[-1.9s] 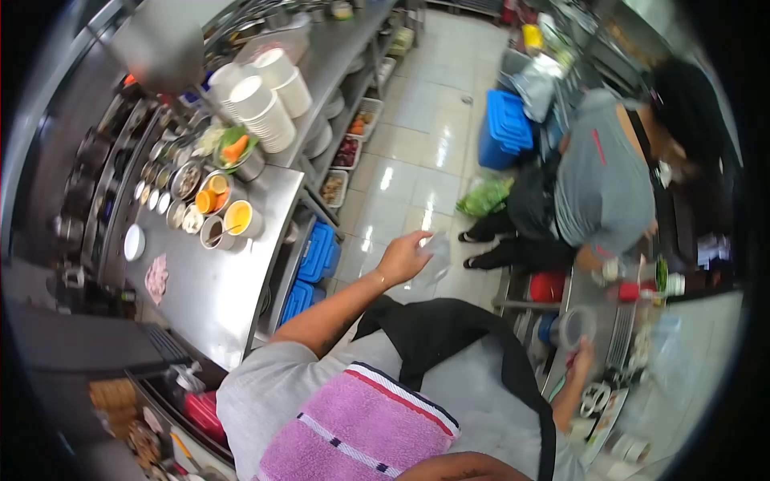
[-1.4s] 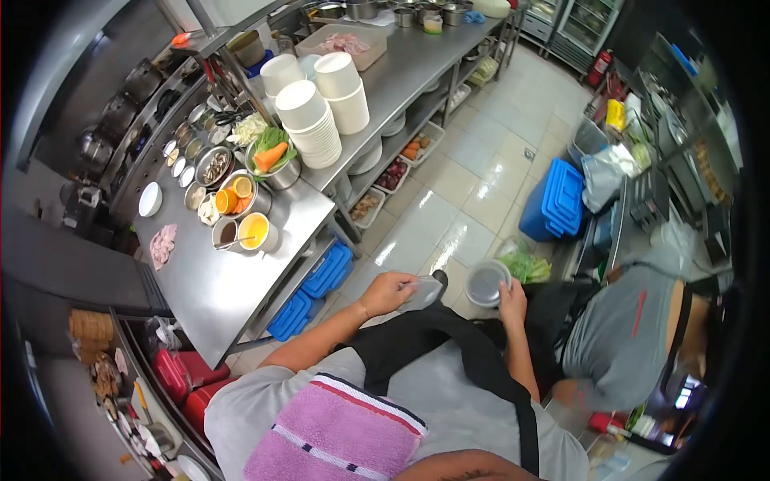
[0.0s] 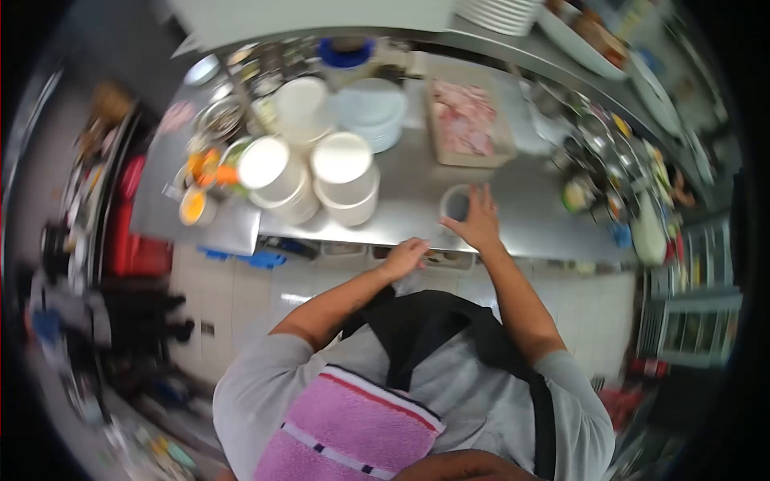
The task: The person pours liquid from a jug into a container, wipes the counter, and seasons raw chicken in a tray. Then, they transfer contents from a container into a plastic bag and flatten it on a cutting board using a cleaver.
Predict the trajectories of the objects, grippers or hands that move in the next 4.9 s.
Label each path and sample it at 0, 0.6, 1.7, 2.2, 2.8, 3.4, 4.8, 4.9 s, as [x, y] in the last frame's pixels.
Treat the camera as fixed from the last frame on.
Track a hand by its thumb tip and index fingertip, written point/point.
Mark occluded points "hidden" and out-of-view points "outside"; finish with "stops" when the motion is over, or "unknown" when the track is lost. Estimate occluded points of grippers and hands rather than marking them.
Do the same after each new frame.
clear plastic tub of peppercorns: [460, 207] [466, 249] [451, 267] [463, 230] [467, 216] stops
round translucent lid: [461, 203] [482, 236] hidden [554, 228] stops
small clear plastic bag: [409, 277] [480, 289] [449, 313] [422, 293] [443, 265] [437, 266] [446, 255] [447, 253]
left hand: [428, 242]/[427, 247] [456, 266]/[439, 243] [426, 266]/[451, 248] [400, 266]/[399, 255] [430, 279]/[431, 264] [429, 282]/[426, 258] [438, 268]/[430, 242] [440, 266]/[432, 240]
right hand: [441, 224]/[473, 184] [481, 241]/[472, 206] [513, 231]/[522, 201] [489, 221]/[479, 215] [444, 248]/[442, 232] [472, 220]/[467, 215] stops

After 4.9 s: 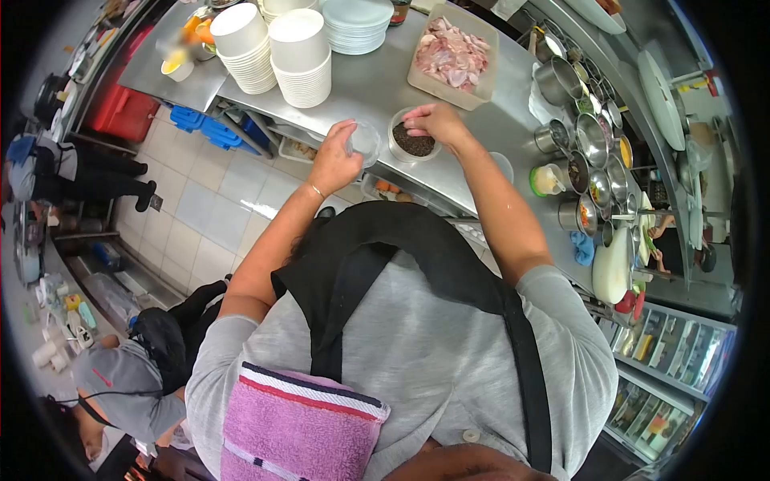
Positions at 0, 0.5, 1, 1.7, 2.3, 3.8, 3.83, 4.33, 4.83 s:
clear plastic tub of peppercorns: [414, 136] [414, 136] [414, 136] [414, 136] [371, 156] [139, 202] [136, 206] [87, 216] hidden
round translucent lid: [500, 170] [500, 170] [483, 158] [396, 124] [364, 146] [116, 214] [114, 217] [76, 221] hidden
small clear plastic bag: [365, 143] [368, 156] [334, 207] [334, 207] [350, 194] [127, 276] [126, 277] [138, 274] [136, 265]
left hand: [351, 152]/[354, 125] [352, 156]/[362, 136] [325, 170]/[336, 156] [326, 180]/[334, 173] [337, 126]/[377, 131] [126, 281]/[127, 281] [125, 282]/[127, 282] [140, 284]/[139, 280] [137, 272]/[139, 270]
right hand: [407, 123]/[404, 120] [431, 139]/[431, 130] [471, 159]/[494, 138] [393, 143]/[397, 100] [380, 181]/[355, 110] [122, 200]/[124, 189] [120, 204]/[122, 193] [82, 213]/[85, 214] [97, 238]/[97, 238]

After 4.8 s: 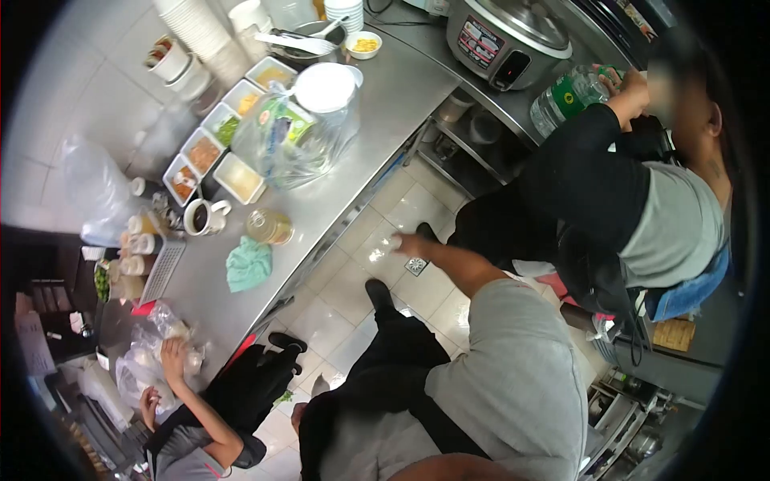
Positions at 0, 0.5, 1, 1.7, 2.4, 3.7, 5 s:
small clear plastic bag: [320, 387] [310, 458] outside outside outside outside outside
left hand: [308, 404]/[311, 405] [311, 468]/[311, 469] outside outside outside outside outside
right hand: [396, 243]/[397, 227] [321, 452]/[294, 441] outside outside outside outside outside

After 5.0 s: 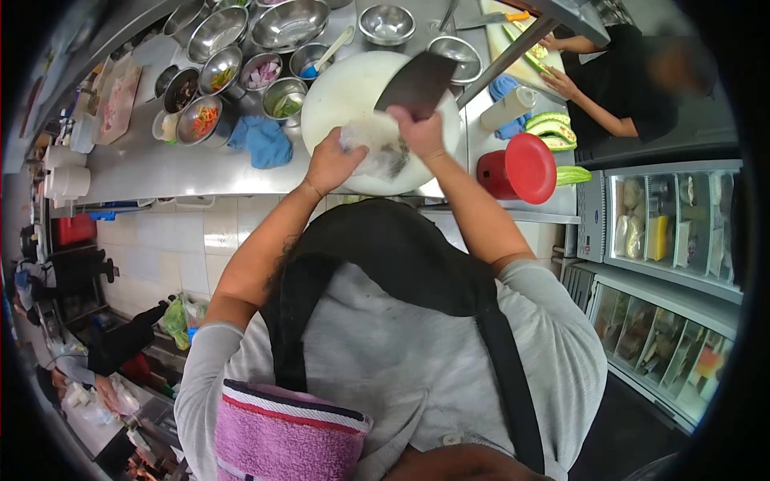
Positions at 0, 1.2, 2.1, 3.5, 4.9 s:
small clear plastic bag: [374, 147] [366, 154] stops
steel cleaver: [416, 84] [405, 81] [438, 73] [423, 78] [419, 107]
left hand: [364, 145]/[350, 129] [355, 166]/[337, 135] [347, 169]/[338, 139] [350, 182]/[340, 148] [351, 177]/[332, 148]
right hand: [391, 101]/[394, 98] [380, 105]/[385, 101] [388, 98]/[394, 98] [369, 112]/[375, 110] [366, 123]/[374, 115]

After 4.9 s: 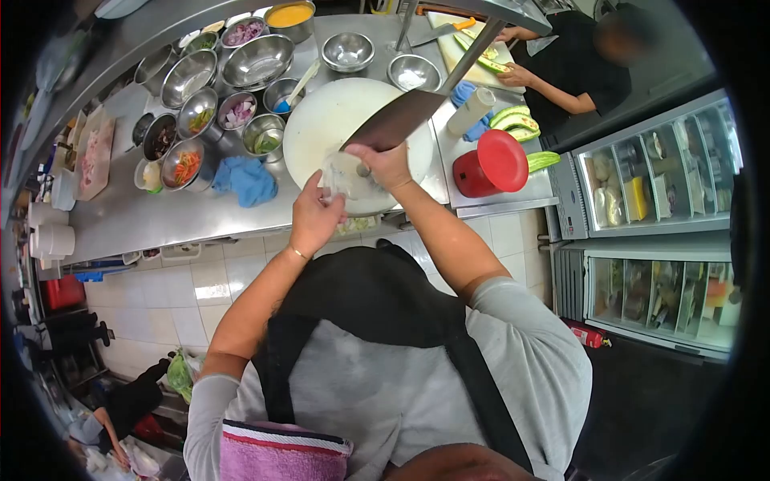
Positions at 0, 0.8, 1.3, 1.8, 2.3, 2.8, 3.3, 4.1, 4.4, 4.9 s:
steel cleaver: [395, 121] [351, 101] [377, 106] [373, 123] [370, 111] [367, 98] [371, 116] [405, 116] [394, 94] [383, 91]
left hand: [343, 195]/[319, 173] [339, 199]/[326, 184] [341, 196]/[326, 184] [342, 196]/[331, 185] stops
right hand: [350, 142]/[356, 134] [331, 144]/[338, 140] [347, 152]/[352, 149] [348, 140]/[352, 139] [340, 147]/[345, 144] [341, 142]/[345, 138] [345, 160]/[349, 155] [376, 138]/[381, 142] [366, 132]/[371, 129] [356, 132]/[361, 130]

